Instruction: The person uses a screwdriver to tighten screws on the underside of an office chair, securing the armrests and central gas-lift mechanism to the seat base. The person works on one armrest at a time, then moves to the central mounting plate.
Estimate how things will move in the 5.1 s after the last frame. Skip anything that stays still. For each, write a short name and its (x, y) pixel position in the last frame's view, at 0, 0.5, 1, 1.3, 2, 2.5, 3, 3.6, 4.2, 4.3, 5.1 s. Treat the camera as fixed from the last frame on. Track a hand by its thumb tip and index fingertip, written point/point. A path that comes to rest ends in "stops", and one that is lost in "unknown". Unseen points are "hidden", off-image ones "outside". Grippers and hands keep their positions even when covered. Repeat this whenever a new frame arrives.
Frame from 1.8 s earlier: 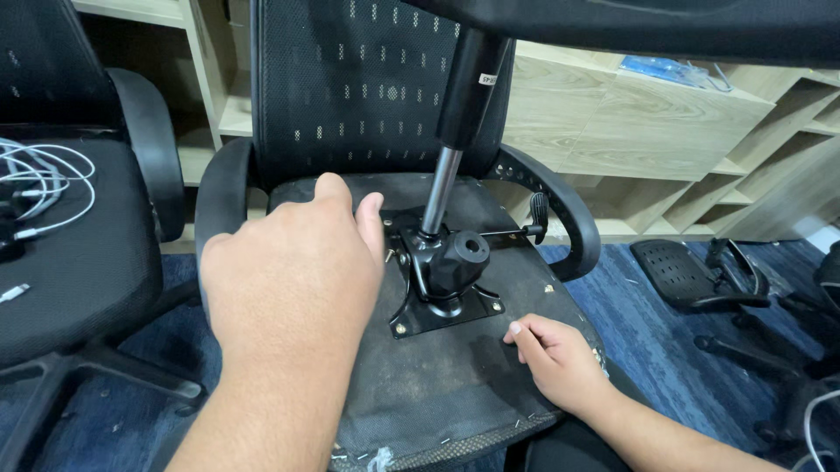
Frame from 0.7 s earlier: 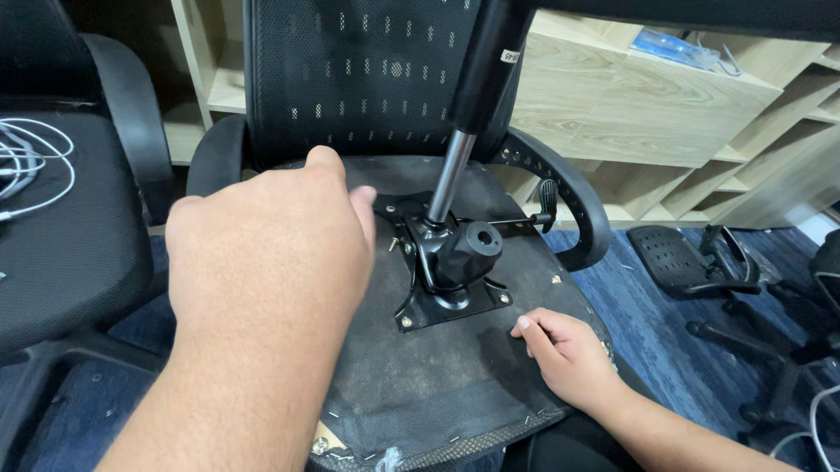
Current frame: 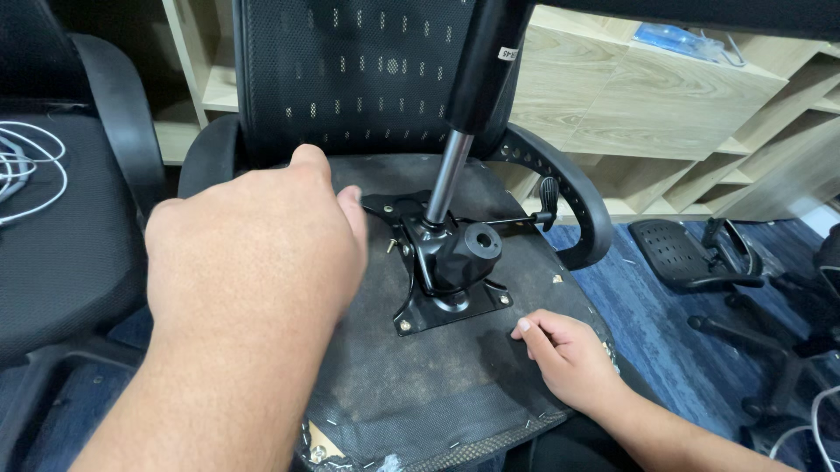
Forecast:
left hand: (340, 199)/(293, 221) (323, 191)/(293, 226) (317, 223)/(275, 220) (335, 214)/(289, 193) (345, 219)/(310, 196) (348, 213)/(307, 185) (353, 187)/(306, 213) (345, 188)/(285, 222) (332, 213)/(300, 197) (356, 195)/(300, 220) (338, 224)/(315, 179)

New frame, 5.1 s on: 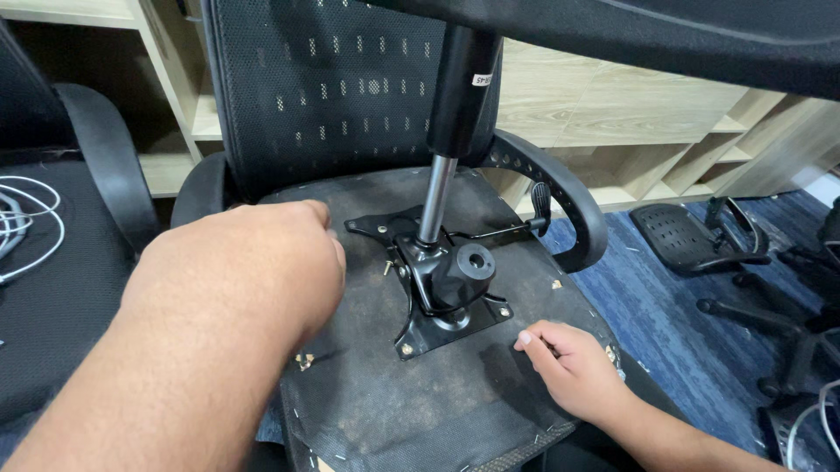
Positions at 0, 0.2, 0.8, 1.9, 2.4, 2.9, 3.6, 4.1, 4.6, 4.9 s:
black-handled screwdriver: hidden hidden hidden hidden hidden hidden (597, 396) (560, 334) stops
left hand: (322, 264)/(297, 218) (323, 270)/(302, 217) (316, 270)/(296, 261) (314, 239)/(280, 222) (324, 241)/(280, 240) (339, 251)/(300, 258) (607, 404)/(585, 368) (330, 364)/(315, 328) (430, 400)/(383, 327) (350, 384)/(340, 358)
right hand: (526, 341)/(521, 348) (525, 342)/(522, 348) (527, 340)/(522, 350) (526, 344)/(524, 349) (525, 342)/(524, 347) (526, 344)/(525, 349) (545, 397)/(527, 355) (565, 313)/(558, 316) stops

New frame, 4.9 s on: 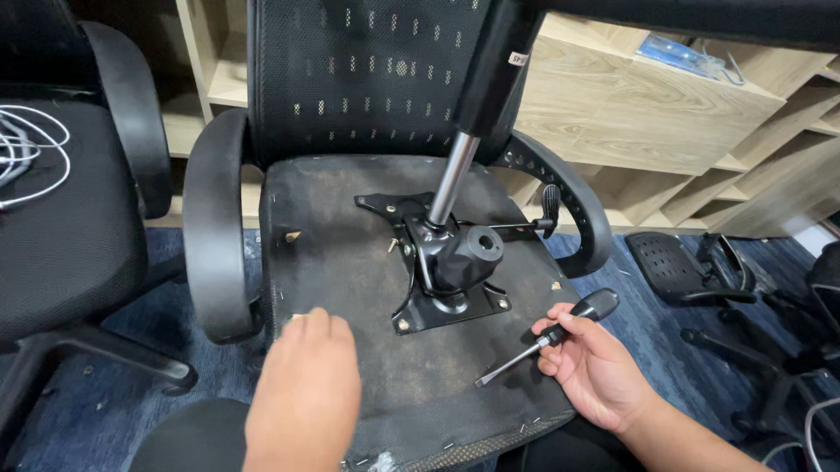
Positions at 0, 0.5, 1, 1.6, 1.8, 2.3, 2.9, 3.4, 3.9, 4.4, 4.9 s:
black-handled screwdriver: (555, 334) (557, 337) (557, 336) (572, 308) (599, 266) (565, 250) (552, 272) (555, 276) (557, 286) (552, 299) (642, 318)
small brass screw: (392, 245) (392, 245) (392, 245) (392, 245) (392, 245) (392, 245) (392, 245) (401, 265) (410, 286) (477, 293) (527, 298)
left hand: (344, 363)/(337, 337) (301, 329)/(304, 321) (366, 362)/(359, 332) (490, 319)/(442, 278) (486, 285)/(438, 233) (491, 282)/(461, 233) (382, 251)/(371, 235) (375, 247)/(381, 243) (417, 286)/(413, 271) (679, 289)/(680, 284) (591, 313)/(591, 305)
right hand: (568, 316)/(556, 314) (570, 320)/(557, 316) (586, 317)/(566, 319) (617, 296)/(598, 302) (637, 256)/(618, 262) (594, 248)/(584, 252) (569, 264)/(560, 270) (572, 266)/(565, 271) (580, 276)/(572, 281) (620, 293)/(598, 294) (687, 310)/(671, 318)

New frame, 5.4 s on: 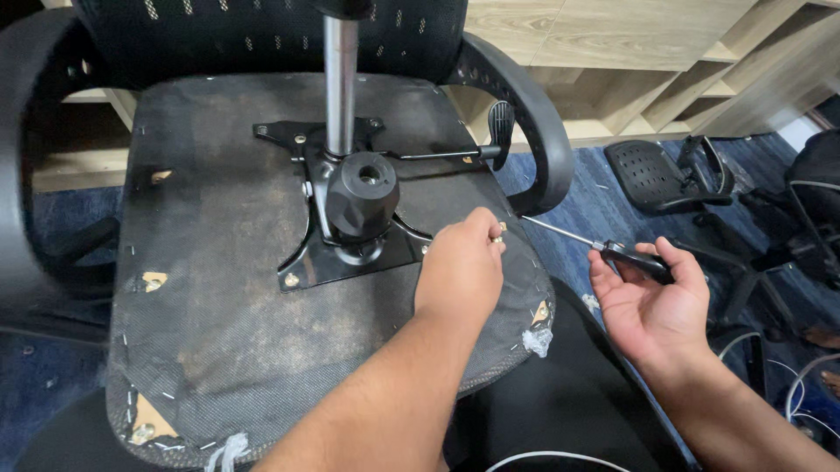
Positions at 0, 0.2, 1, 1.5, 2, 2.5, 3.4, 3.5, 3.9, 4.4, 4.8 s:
black-handled screwdriver: (610, 249) (604, 251) (524, 281) (508, 268) (473, 264) (440, 244) (392, 227) (390, 229) (387, 227) (394, 226) (395, 228)
small brass screw: (497, 240) hidden hidden hidden hidden hidden hidden hidden (27, 223) (72, 223) (55, 226)
black office chair with upturned seat and gas lift: (339, 161) (339, 161) (339, 161) (339, 161) (322, 158) (297, 153) (249, 147) stops
left hand: (500, 243)/(493, 233) (495, 240)/(500, 224) (472, 339)/(469, 335) (230, 252)/(248, 233) (144, 254)/(151, 253) (194, 292)/(208, 279) (23, 172)/(62, 170) (41, 190)/(63, 191) (52, 210)/(51, 222) (81, 215)/(86, 219) (90, 224)/(82, 202)
right hand: (666, 241)/(643, 250) (658, 244)/(636, 252) (526, 310)/(524, 290) (507, 302)/(507, 275) (469, 303)/(473, 274) (430, 278)/(438, 251) (373, 258)/(389, 239) (370, 259)/(384, 239) (370, 260)/(387, 239) (379, 262)/(390, 241) (379, 265)/(391, 244)

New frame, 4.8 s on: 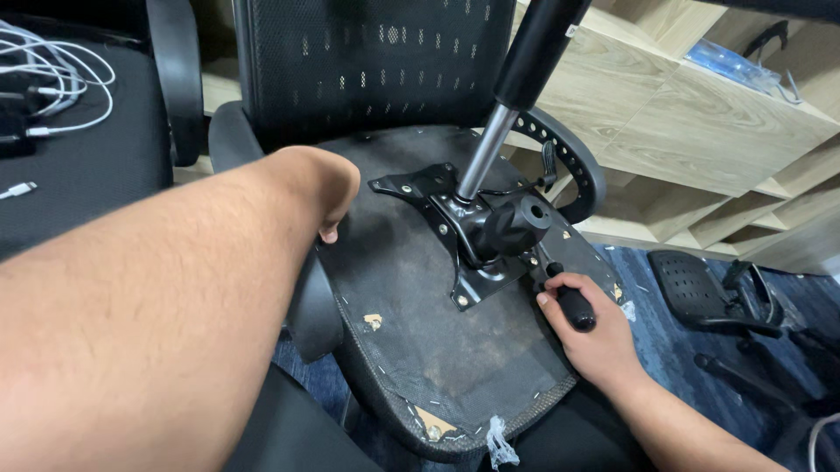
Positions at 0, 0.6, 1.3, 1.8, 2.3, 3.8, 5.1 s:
black-handled screwdriver: (558, 275) (644, 246) (483, 200) (452, 202) (450, 202) (501, 233) (495, 241)
left hand: (330, 240)/(319, 224) (303, 165)/(305, 167) (260, 194)/(267, 208) (333, 272)/(327, 263) (342, 267)/(332, 268) (380, 314)/(382, 308) (368, 315)/(371, 300)
right hand: (542, 302)/(550, 287) (695, 246)/(660, 252) (514, 188)/(516, 164) (486, 191)/(504, 136) (480, 191)/(499, 136) (539, 224)/(558, 171) (533, 236)/(551, 176)

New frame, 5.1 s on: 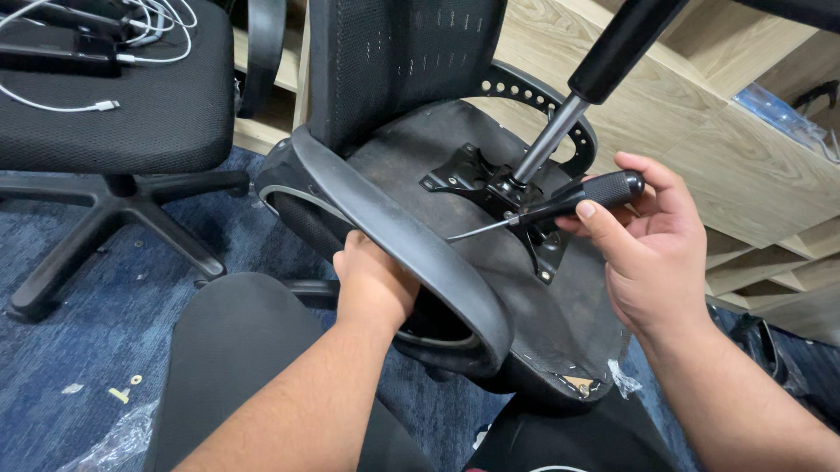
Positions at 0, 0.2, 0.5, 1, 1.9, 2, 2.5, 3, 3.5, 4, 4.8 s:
black-handled screwdriver: (549, 210) (543, 211) (536, 207) (529, 197) (508, 171) (507, 173) (509, 181) (503, 179) (505, 180) (513, 185) (525, 190)
left hand: (403, 265)/(406, 256) (410, 247)/(414, 246) (409, 227)/(426, 220) (413, 233)/(404, 226) (403, 266)/(410, 254) (411, 264)/(411, 244) (419, 252)/(416, 236) (420, 260)/(414, 240) (422, 262)/(415, 242) (425, 259)/(413, 248) (423, 267)/(416, 248)
right hand: (588, 209)/(619, 157) (582, 209)/(612, 159) (573, 201)/(597, 157) (562, 194)/(582, 138) (532, 162)/(536, 97) (531, 161)/(533, 106) (524, 156)/(532, 143) (514, 150)/(523, 141) (514, 145)/(523, 138) (535, 152)/(539, 145) (556, 149)/(556, 153)

